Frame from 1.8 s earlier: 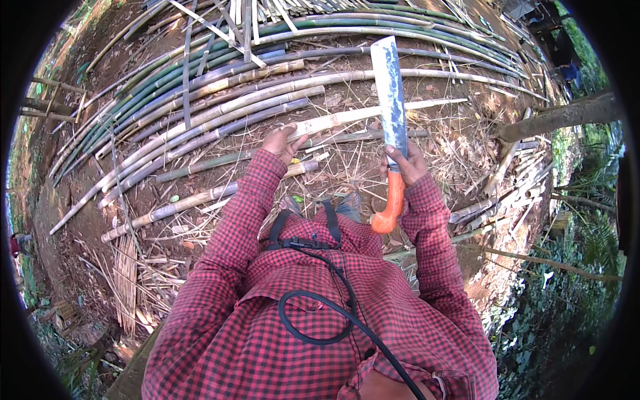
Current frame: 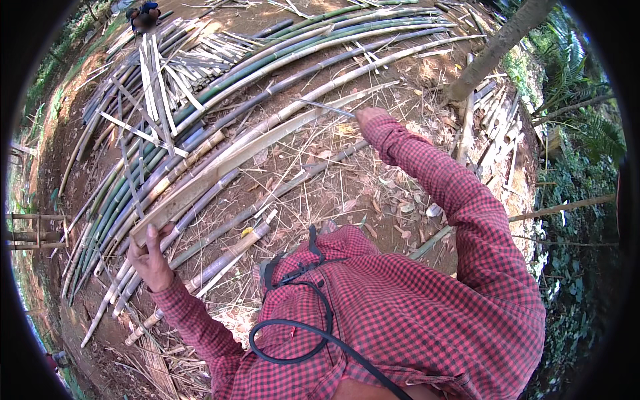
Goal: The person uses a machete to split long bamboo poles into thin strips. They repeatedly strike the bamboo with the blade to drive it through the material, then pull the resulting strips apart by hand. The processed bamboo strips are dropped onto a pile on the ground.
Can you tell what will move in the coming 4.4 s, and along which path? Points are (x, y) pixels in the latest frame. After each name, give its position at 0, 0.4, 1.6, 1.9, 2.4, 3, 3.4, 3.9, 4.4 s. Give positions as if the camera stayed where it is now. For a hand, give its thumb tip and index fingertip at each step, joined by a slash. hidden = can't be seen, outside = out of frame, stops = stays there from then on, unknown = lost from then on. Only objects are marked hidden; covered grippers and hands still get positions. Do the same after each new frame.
machete with orange handle: (340, 111) (397, 154) (438, 45) outside hidden hidden hidden outside (328, 10)
long split bamboo strip: (262, 143) (311, 99) outside (461, 45) (510, 111) (482, 87) (464, 75) (411, 27) (328, 3)
left hand: (152, 227)/(152, 220) (118, 205)/(111, 176) outside outside (537, 57)/(511, 22) (490, 19)/outside outside unknown
right hand: (362, 129)/(363, 123) (397, 163)/(401, 160) (424, 148)/(409, 134) (467, 195)/(455, 142) (502, 237)/(494, 179) (493, 212)/(474, 150) (468, 198)/(466, 147) (394, 99)/(409, 84) (343, 80)/(357, 83)

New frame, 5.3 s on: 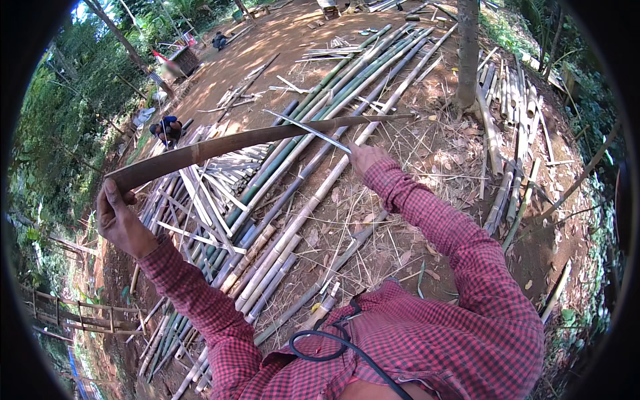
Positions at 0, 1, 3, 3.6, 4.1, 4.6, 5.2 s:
machete with orange handle: (320, 135) (383, 126) (406, 91) (402, 98) (395, 102) (425, 130) (462, 179)
long split bamboo strip: (260, 136) (288, 142) (309, 37) (339, 68) (349, 79) (335, 57) (337, 70)
left hand: (108, 183)/(115, 178) (98, 219)/(107, 214) outside (296, 52)/(286, 60) (269, 20)/(261, 30) (281, 7)/(264, 13) (305, 65)/(311, 65)
right hand: (355, 151)/(359, 149) (400, 133)/(400, 132) (420, 105)/(423, 106) (415, 105)/(416, 106) (411, 110)/(410, 110) (435, 137)/(436, 137) (472, 183)/(471, 181)

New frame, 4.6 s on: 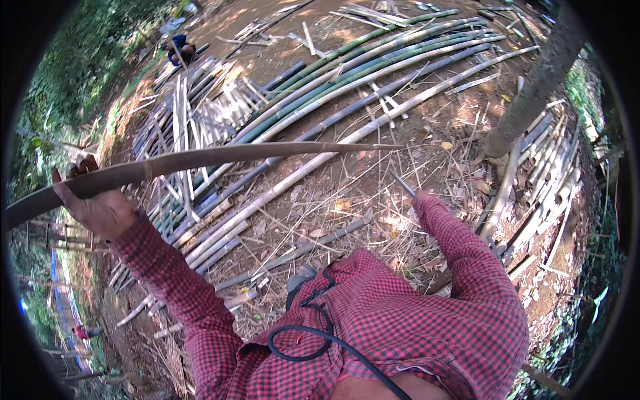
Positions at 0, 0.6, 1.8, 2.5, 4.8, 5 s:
machete with orange handle: (404, 185) (409, 267) (291, 211) (316, 212) (216, 222) (298, 225)
long split bamboo strip: (200, 158) (215, 193) (188, 202) (266, 187) (183, 148) (183, 148)
left hand: (69, 182)/(74, 162) (135, 216)/(154, 194) (106, 241)/(111, 233) (224, 203)/(238, 198) (284, 335)/(281, 333) (244, 304)/(247, 304)
right hand: (410, 201)/(414, 199) (415, 280)/(418, 274) (297, 220)/(302, 221) (329, 242)/(335, 239) (216, 224)/(222, 227) (294, 230)/(301, 232)

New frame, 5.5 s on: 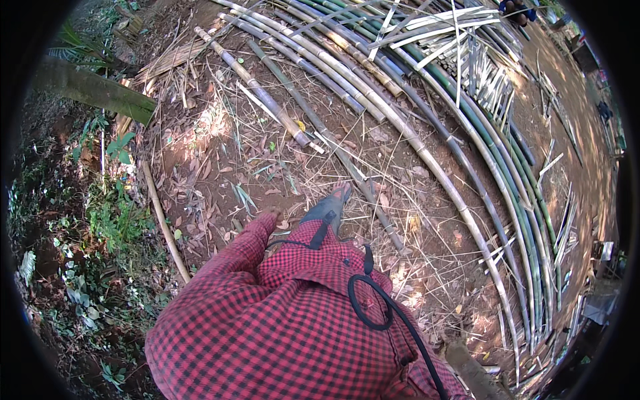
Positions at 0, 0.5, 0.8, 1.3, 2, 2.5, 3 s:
machete with orange handle: (400, 254) (382, 285) (353, 310) (343, 307) (390, 275) (412, 258) (420, 250)
left hand: (280, 209)/(282, 208) (274, 202)/(275, 203) (293, 175)/(292, 177) (305, 191)/(303, 191) (296, 204)/(296, 196) (312, 188)/(308, 183) (308, 188)/(303, 185)
right hand: (391, 277)/(391, 279) (381, 285)/(383, 287) (350, 306)/(352, 309) (340, 313)/(341, 315) (374, 281)/(373, 282) (400, 251)/(397, 257) (410, 251)/(407, 258)

